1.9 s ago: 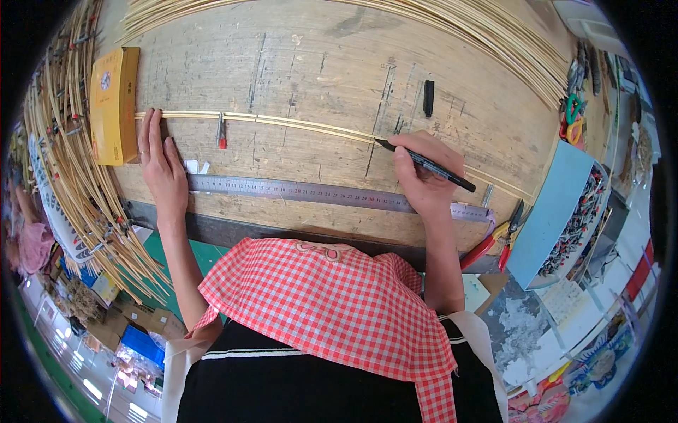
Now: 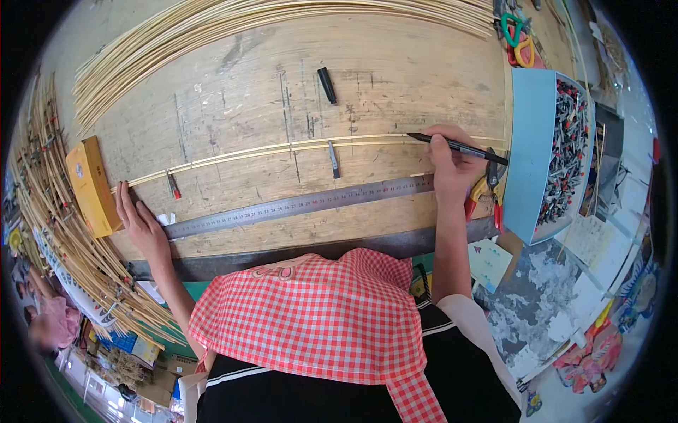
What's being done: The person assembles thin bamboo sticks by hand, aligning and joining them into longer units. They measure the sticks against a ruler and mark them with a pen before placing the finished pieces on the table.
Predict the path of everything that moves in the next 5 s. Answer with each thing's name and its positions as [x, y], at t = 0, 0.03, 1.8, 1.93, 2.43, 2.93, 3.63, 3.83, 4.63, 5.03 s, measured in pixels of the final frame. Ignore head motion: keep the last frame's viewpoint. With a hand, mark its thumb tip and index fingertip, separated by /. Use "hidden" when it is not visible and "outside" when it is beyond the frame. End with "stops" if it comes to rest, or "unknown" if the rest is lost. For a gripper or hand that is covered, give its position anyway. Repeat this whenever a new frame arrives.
black marker pen: [459, 147] [460, 145] [324, 226] [326, 250] [341, 247] [437, 189] [476, 214] [441, 183] [321, 95] [310, 111]
black pen cap: [327, 86] [327, 86] [267, 234] [273, 236] [299, 235] [393, 163] [442, 165] [410, 161] [338, 77] [340, 92]
clipped bundle of bamboo sticks: [267, 151] [267, 151] [267, 151] [267, 151] [267, 151] [245, 151] [81, 299] [89, 328] hidden hidden
steel ruler: [297, 204] [297, 204] [297, 204] [297, 204] [297, 204] [297, 204] [297, 204] [297, 204] [263, 185] [224, 143]
single thin bamboo stick: [267, 146] [267, 146] [267, 146] [267, 146] [267, 146] [267, 146] [267, 146] [267, 146] [267, 146] [221, 110]
left hand: [136, 203]/[123, 182] [136, 203]/[124, 182] [262, 254]/[260, 235] [264, 256]/[272, 244] [295, 251]/[307, 242] [242, 158]/[239, 149] [80, 266]/[73, 265] [66, 294]/[62, 294] [256, 205]/[224, 166] [209, 159]/[175, 129]
right hand: [429, 137]/[427, 132] [432, 136]/[429, 129] [285, 247]/[278, 230] [274, 267]/[268, 253] [302, 263]/[298, 251] [424, 188]/[420, 180] [481, 221]/[461, 203] [431, 169]/[420, 172] [329, 107]/[312, 91] [325, 108]/[289, 96]

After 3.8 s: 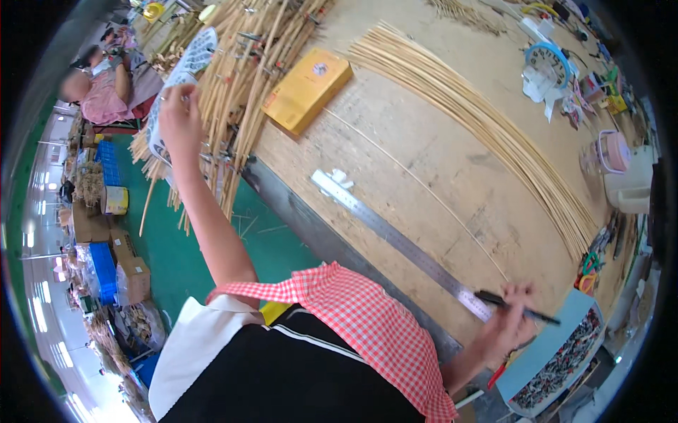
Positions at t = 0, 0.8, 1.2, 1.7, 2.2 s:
black marker pen: [519, 309] [492, 224] [491, 227] [479, 222] [476, 231]
black pen cap: [489, 298] [491, 221] [489, 231] [477, 230] [474, 239]
steel ruler: [405, 246] [408, 235] [419, 189] stops
single thin bamboo stick: [426, 188] [426, 188] [457, 179] [446, 193] [441, 197]
left hand: [193, 92]/[190, 86] [397, 240]/[413, 202] [406, 186]/[411, 148] [362, 167]/[360, 131] [360, 165]/[358, 132]
right hand: [520, 299]/[515, 297] [488, 233]/[491, 218] [495, 232]/[491, 212] [482, 229]/[478, 212] [482, 233]/[477, 218]

